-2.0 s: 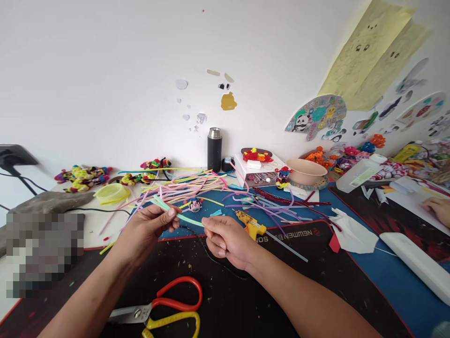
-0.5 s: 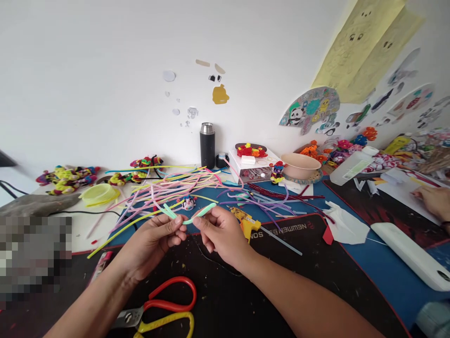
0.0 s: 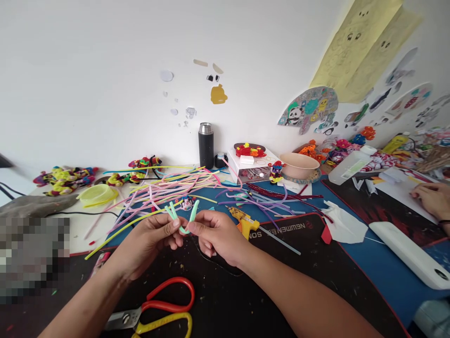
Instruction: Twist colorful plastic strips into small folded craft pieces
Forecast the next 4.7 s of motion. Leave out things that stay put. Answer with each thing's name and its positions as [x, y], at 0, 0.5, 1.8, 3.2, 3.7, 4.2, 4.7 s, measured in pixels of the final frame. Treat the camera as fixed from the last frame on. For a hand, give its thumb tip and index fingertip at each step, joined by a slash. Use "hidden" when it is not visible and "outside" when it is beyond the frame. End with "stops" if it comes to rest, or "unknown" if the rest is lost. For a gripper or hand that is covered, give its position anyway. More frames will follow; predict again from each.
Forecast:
mint green pipe cleaners: [184, 230] [180, 234] [177, 235] hidden [192, 229] [192, 224] [193, 224]
left hand: [186, 223]/[183, 231] [188, 237]/[177, 238] [188, 233]/[177, 235] [182, 233]/[183, 246] [193, 232]/[191, 237] [186, 230]/[193, 219] [191, 230]/[190, 246]
right hand: [185, 223]/[192, 231] [172, 247]/[187, 246] [172, 241]/[187, 247] [188, 232]/[196, 242] [194, 221]/[206, 236] [198, 213]/[203, 230] [198, 213]/[203, 230]

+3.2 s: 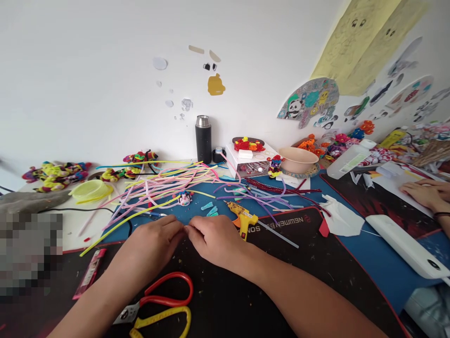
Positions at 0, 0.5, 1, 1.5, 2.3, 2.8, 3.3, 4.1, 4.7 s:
left hand: [179, 228]/[181, 241] [191, 227]/[189, 232] [183, 226]/[191, 214] [188, 226]/[187, 242] [189, 221]/[188, 240] [178, 229]/[193, 216] [186, 225]/[195, 222] [189, 221]/[181, 245] [193, 225]/[185, 243]
right hand: [186, 228]/[194, 237] [191, 216]/[204, 231] [196, 209]/[201, 226] [196, 208]/[201, 226] [195, 208]/[200, 226] [196, 208]/[201, 225] [196, 207]/[202, 224] [192, 203]/[197, 221] [189, 213]/[201, 228]

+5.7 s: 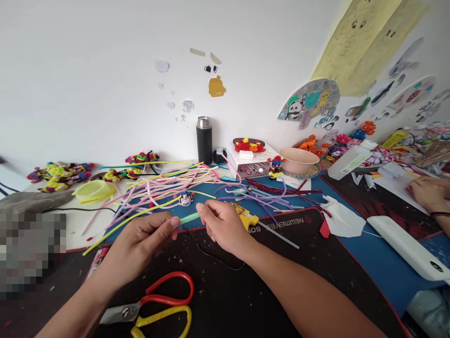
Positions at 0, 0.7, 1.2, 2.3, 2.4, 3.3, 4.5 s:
left hand: [183, 218]/[168, 243] [187, 225]/[191, 227] [190, 227]/[192, 238] [183, 220]/[184, 222] [184, 219]/[183, 225] [194, 227]/[197, 225] [182, 220]/[185, 217]
right hand: [196, 202]/[205, 223] [194, 205]/[208, 224] [190, 211]/[204, 229] [196, 203]/[209, 223] [196, 203]/[210, 222] [193, 208]/[206, 228] [197, 199]/[209, 222]

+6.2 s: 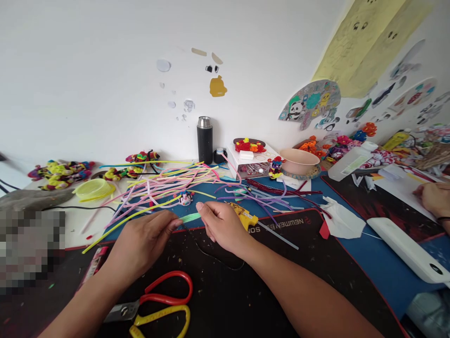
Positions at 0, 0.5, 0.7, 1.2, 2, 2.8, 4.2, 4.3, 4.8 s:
mint green pipe cleaners: [190, 218] [192, 219] [192, 218] [192, 218] [185, 240] [174, 221] [175, 217] [176, 218] [180, 232]
left hand: [178, 220]/[177, 230] [185, 229]/[182, 229] [184, 227]/[180, 231] [180, 227]/[174, 244] [194, 229]/[188, 243] [177, 211]/[168, 224] [182, 216]/[176, 225] [183, 219]/[177, 226] [190, 242]/[182, 249]
right hand: [195, 202]/[208, 225] [198, 199]/[211, 222] [197, 200]/[210, 222] [197, 199]/[210, 223] [188, 212]/[204, 232] [183, 219]/[191, 229] [183, 224]/[183, 223] [184, 222]/[185, 223] [176, 227]/[183, 233]

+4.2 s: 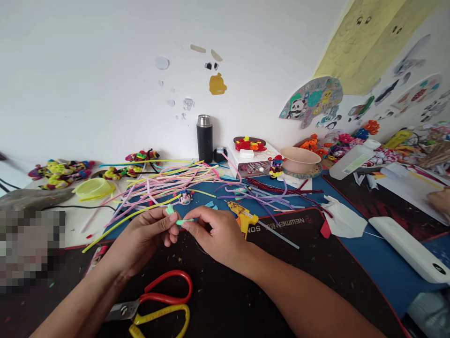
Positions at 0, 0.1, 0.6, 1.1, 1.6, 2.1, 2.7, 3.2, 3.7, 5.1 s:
mint green pipe cleaners: [174, 217] [175, 218] [179, 232] [181, 235] [180, 258] [186, 228] hidden hidden hidden [187, 220]
left hand: [181, 216]/[175, 224] [182, 218]/[176, 226] [189, 242]/[182, 249] [187, 241]/[182, 252] [183, 263]/[183, 273] [189, 227]/[187, 240] [188, 225]/[182, 242] [184, 223]/[189, 224] [183, 221]/[187, 226] [186, 219]/[189, 224]
right hand: [182, 223]/[183, 222] [183, 222]/[184, 223] [175, 227]/[182, 232] [171, 236]/[186, 228] [169, 260]/[180, 244] [178, 221]/[194, 219] [177, 220]/[191, 222] [185, 217]/[194, 227] stops

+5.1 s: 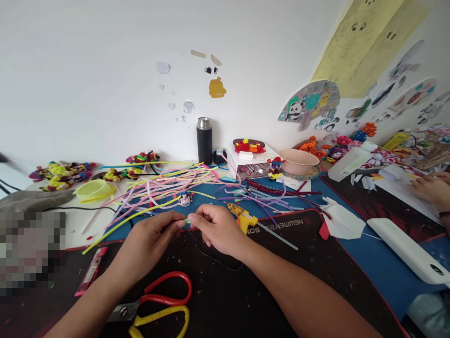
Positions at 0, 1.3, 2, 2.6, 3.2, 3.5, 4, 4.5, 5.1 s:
left hand: [185, 221]/[188, 225] [189, 217]/[176, 239] [187, 218]/[182, 239] [186, 225]/[184, 241] [192, 221]/[182, 242] [190, 221]/[179, 243] [192, 219]/[180, 241] [187, 226]/[189, 228] [189, 226]/[178, 248]
right hand: [186, 215]/[194, 227] [183, 217]/[193, 230] [185, 213]/[200, 233] [186, 217]/[203, 234] [188, 217]/[202, 234] [186, 217]/[195, 232] [183, 218]/[196, 234] [191, 210]/[202, 230] [188, 214]/[204, 232]

